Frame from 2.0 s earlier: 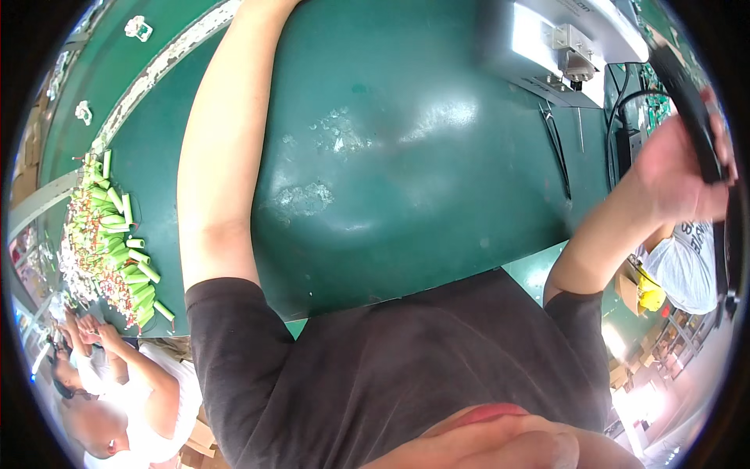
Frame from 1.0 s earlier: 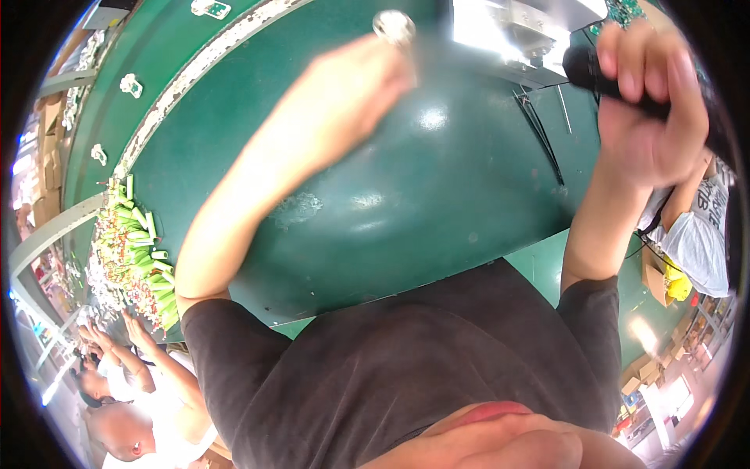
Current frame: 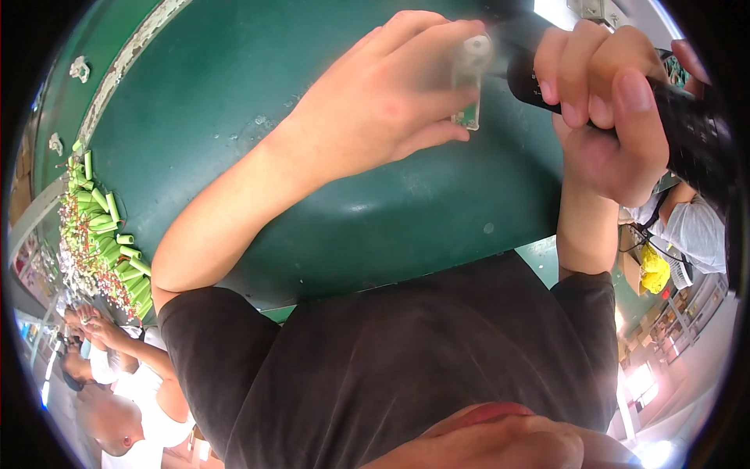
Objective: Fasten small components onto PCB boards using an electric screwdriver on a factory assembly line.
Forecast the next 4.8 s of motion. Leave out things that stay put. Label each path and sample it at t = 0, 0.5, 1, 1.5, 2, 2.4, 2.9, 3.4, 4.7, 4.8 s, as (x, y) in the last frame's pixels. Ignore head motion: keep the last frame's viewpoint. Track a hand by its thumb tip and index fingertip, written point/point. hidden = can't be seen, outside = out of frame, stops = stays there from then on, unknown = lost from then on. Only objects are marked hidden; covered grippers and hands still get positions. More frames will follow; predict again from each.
black electric screwdriver: (639, 111) (616, 56) (623, 60) (655, 75) (701, 113) hidden (640, 88) (623, 92) hidden hidden
clear housing with green PCB: (471, 82) (461, 86) (461, 103) hidden hidden hidden hidden hidden (92, 41) (92, 41)
clear housing with green PCB: hidden hidden hidden hidden hidden (501, 97) (476, 95) (467, 102) hidden hidden

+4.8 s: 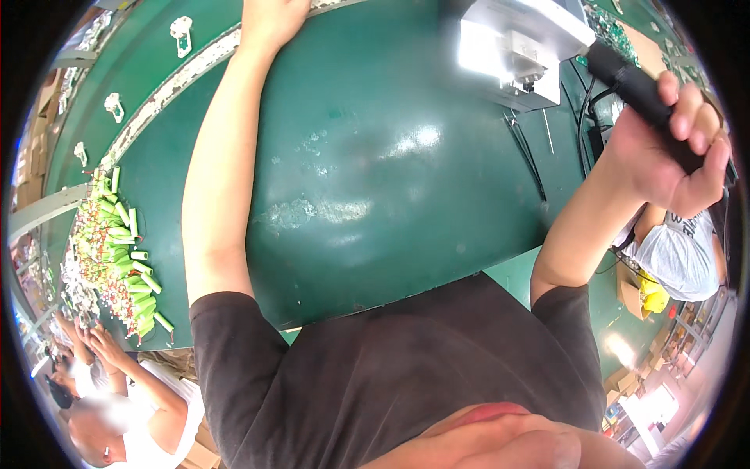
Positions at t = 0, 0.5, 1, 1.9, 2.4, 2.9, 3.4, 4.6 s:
black electric screwdriver: (656, 106) (548, 85) (553, 71) (597, 80) (603, 78) (534, 110) (527, 115) (519, 100)
left hand: outside outside outside outside (427, 162)/(446, 131) (429, 164)/(436, 135) (429, 164)/(432, 135) (429, 164)/(442, 139)
right hand: (719, 153)/(702, 144) (451, 85)/(489, 26) (448, 89)/(467, 35) (516, 76)/(541, 34) (605, 32)/outside (536, 104)/(517, 108) (528, 103)/(510, 108) (481, 105)/(505, 48)

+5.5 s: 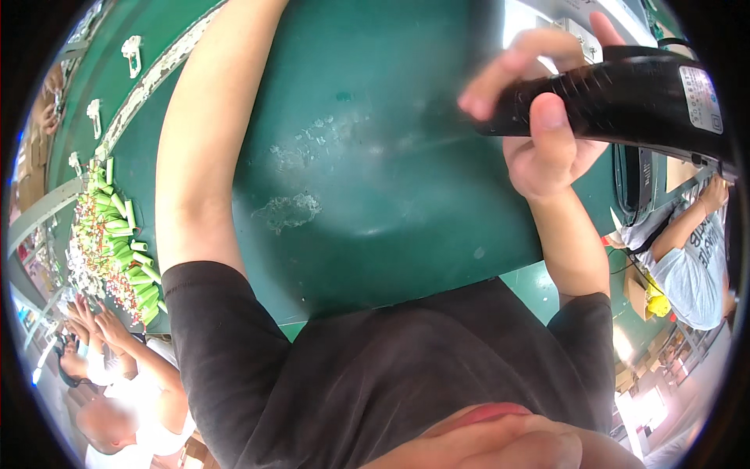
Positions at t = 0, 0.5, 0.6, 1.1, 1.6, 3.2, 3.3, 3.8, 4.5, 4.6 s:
black electric screwdriver: (609, 103) (603, 118) (601, 121) (595, 135) (569, 130) (612, 104) (618, 108) (661, 95) (573, 132) (541, 121)
clear housing with green PCB: hidden (453, 94) (460, 105) (442, 123) (441, 122) hidden hidden hidden hidden hidden
left hand: outside (441, 146)/(449, 136) (446, 160)/(457, 141) (453, 149)/(453, 117) (461, 136)/(462, 105) outside outside (441, 160)/(449, 127) (449, 166)/(458, 132) (443, 164)/(452, 130)

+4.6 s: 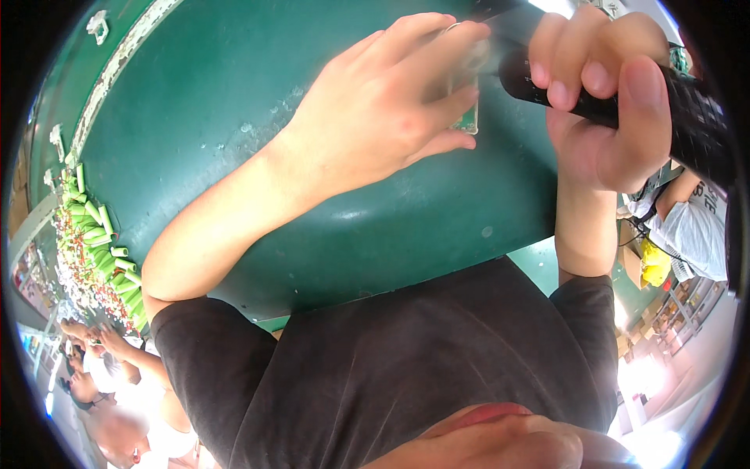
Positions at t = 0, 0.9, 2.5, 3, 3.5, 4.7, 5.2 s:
black electric screwdriver: (627, 103) (609, 45) (712, 152) (705, 130) (695, 106) hidden hidden
clear housing with green PCB: hidden hidden hidden (463, 58) (462, 59) (476, 88) (477, 88)
left hand: (453, 134)/(466, 95) (465, 90)/(482, 80) unknown

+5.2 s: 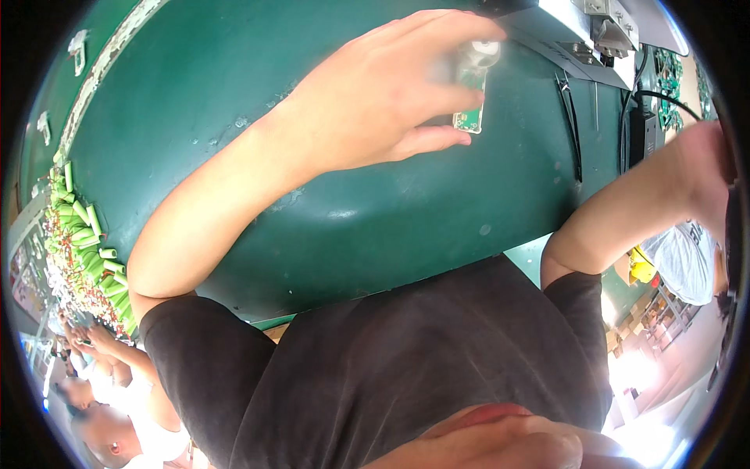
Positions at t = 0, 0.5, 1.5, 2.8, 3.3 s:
black electric screwdriver: hidden (687, 115) (620, 89) hidden hidden
left hand: (455, 125)/(475, 101) (460, 86)/(463, 62) (459, 128)/(468, 100) unknown

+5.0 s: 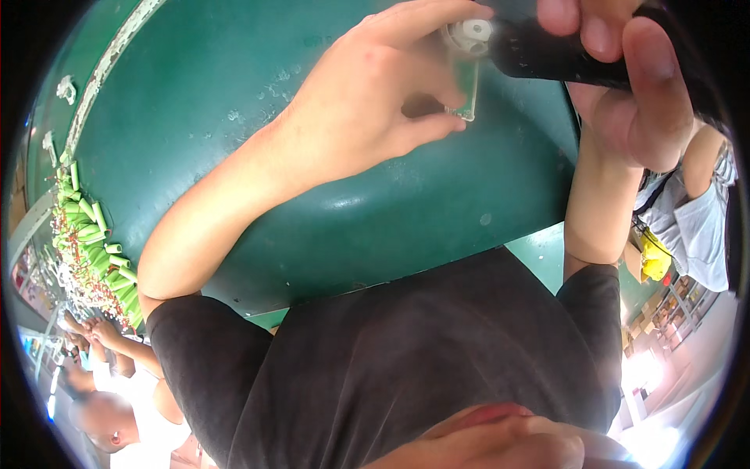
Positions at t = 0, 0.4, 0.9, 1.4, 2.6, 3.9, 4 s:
black electric screwdriver: (615, 56) (613, 35) (638, 38) (662, 42) (651, 17) hidden hidden
clear housing with green PCB: (466, 68) (453, 62) (477, 59) (483, 64) hidden hidden hidden
left hand: (472, 103)/(474, 83) (456, 92)/(453, 75) (452, 117)/(456, 91) (450, 119)/(459, 98) unknown

